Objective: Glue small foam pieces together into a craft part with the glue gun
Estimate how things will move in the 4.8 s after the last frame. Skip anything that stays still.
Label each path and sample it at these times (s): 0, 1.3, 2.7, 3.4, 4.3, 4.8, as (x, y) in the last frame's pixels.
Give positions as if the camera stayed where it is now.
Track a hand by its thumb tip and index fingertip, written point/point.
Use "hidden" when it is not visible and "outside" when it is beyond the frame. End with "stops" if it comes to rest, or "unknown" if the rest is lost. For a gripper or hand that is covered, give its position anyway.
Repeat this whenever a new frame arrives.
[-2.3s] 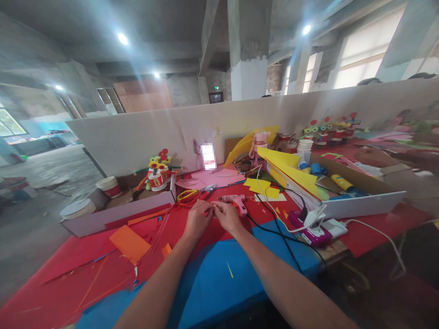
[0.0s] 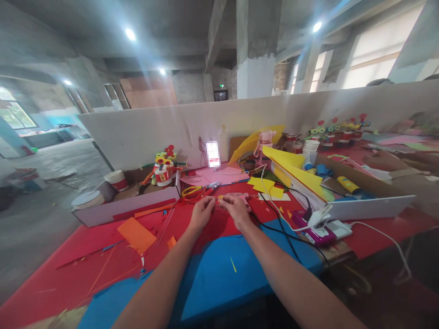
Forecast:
pink hot glue gun: (241, 197) (241, 197) (241, 197) (241, 197) (245, 189) (239, 191)
small yellow-orange foam piece: (219, 199) (218, 199) (217, 200) (217, 201) (209, 199) (209, 198)
left hand: (216, 199)/(217, 202) (219, 204)/(218, 201) (219, 205)/(218, 203) (220, 206)/(218, 205) (212, 201)/(208, 201) (211, 200)/(206, 201)
right hand: (218, 200)/(219, 199) (218, 200)/(219, 200) (216, 202)/(218, 201) (216, 202)/(219, 200) (245, 198)/(247, 192) (235, 192)/(235, 200)

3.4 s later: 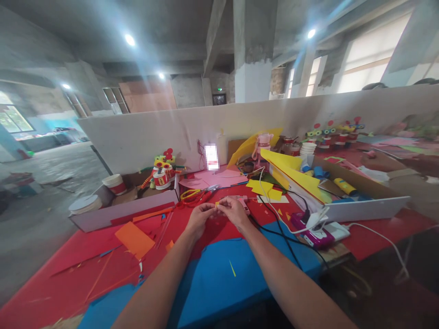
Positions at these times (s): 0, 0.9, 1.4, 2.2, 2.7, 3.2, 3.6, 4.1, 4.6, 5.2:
pink hot glue gun: (241, 200) (244, 192) (238, 194) (230, 197) (229, 196) (229, 197) (229, 197) (232, 195) (238, 199) (242, 201)
small yellow-orange foam piece: (217, 205) (209, 203) (208, 201) (206, 200) (206, 200) (206, 200) (206, 200) (207, 200) (205, 200) (212, 200)
left hand: (220, 209)/(217, 209) (212, 205)/(208, 205) (210, 204)/(206, 205) (208, 203)/(205, 201) (208, 203)/(206, 202) (209, 203)/(207, 202) (209, 204)/(206, 202) (210, 204)/(206, 202) (208, 203)/(204, 201) (215, 205)/(211, 202)
right hand: (216, 206)/(219, 204) (245, 201)/(246, 195) (234, 196)/(235, 204) (228, 203)/(231, 210) (227, 203)/(231, 209) (227, 204)/(232, 210) (227, 204)/(232, 210) (229, 201)/(231, 209) (237, 198)/(241, 199) (216, 203)/(219, 202)

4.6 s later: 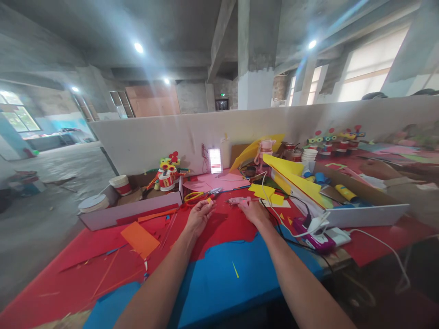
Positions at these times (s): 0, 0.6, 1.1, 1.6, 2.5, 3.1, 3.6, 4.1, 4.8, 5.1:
small yellow-orange foam piece: (209, 201) (216, 202) (217, 203) (217, 204) (222, 206) (224, 204) (221, 205) stops
left hand: (212, 204)/(208, 203) (219, 206)/(215, 203) (219, 207)/(217, 205) (217, 205)/(217, 204) (222, 207)/(226, 207) (220, 206)/(222, 202) (221, 208)/(222, 204) (221, 208)/(222, 203) (217, 206)/(220, 207) (219, 207)/(222, 209)
right hand: (239, 201)/(244, 202) (220, 204)/(223, 204) (221, 204)/(222, 204) (219, 204)/(223, 205) (221, 204)/(223, 203) (224, 201)/(224, 202) (223, 202)/(222, 203) (223, 205)/(223, 203) (220, 207)/(220, 204) (221, 206)/(220, 206)

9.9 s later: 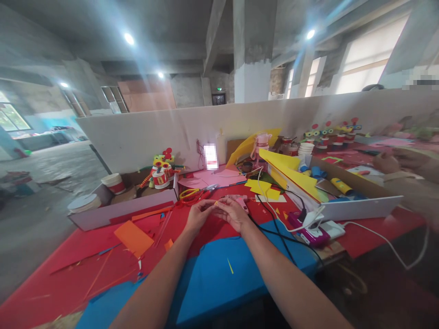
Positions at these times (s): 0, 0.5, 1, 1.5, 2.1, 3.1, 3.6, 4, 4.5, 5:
pink hot glue gun: (240, 199) (240, 199) (239, 200) (239, 191) (229, 194) stops
small yellow-orange foam piece: (215, 203) (212, 202) (208, 203) stops
left hand: (217, 207)/(217, 203) (214, 206)/(212, 204) (207, 204)/(207, 202) stops
right hand: (217, 203)/(220, 202) (219, 197)/(219, 204) (240, 200)/(245, 204) (240, 201)/(240, 199) (230, 200)/(229, 203) (229, 202)/(228, 208) (229, 201)/(229, 207) (229, 202)/(230, 207) (229, 202)/(228, 201) (230, 201)/(230, 205)

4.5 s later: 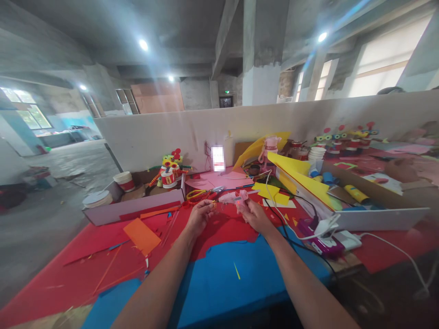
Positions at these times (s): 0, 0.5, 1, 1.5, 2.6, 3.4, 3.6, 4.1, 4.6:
pink hot glue gun: (237, 197) (238, 196) (245, 200) (248, 205) stops
small yellow-orange foam piece: (213, 203) (213, 204) (213, 203) (217, 203) (225, 203) (226, 203) (228, 200) (227, 206) (224, 207)
left hand: (214, 205)/(212, 204) (214, 205)/(212, 203) (213, 205)/(210, 202) (217, 205)/(215, 201) (222, 208)/(227, 199) (220, 208)/(225, 196) (216, 201)/(214, 194) (215, 197)/(211, 211) (227, 210)/(226, 204)
right hand: (238, 204)/(236, 204) (239, 203)/(238, 208) (242, 204)/(246, 209) (223, 197)/(219, 205) (228, 201)/(227, 199) (228, 200)/(229, 200) (229, 199)/(229, 200) (228, 202)/(228, 204) (225, 202)/(226, 207)

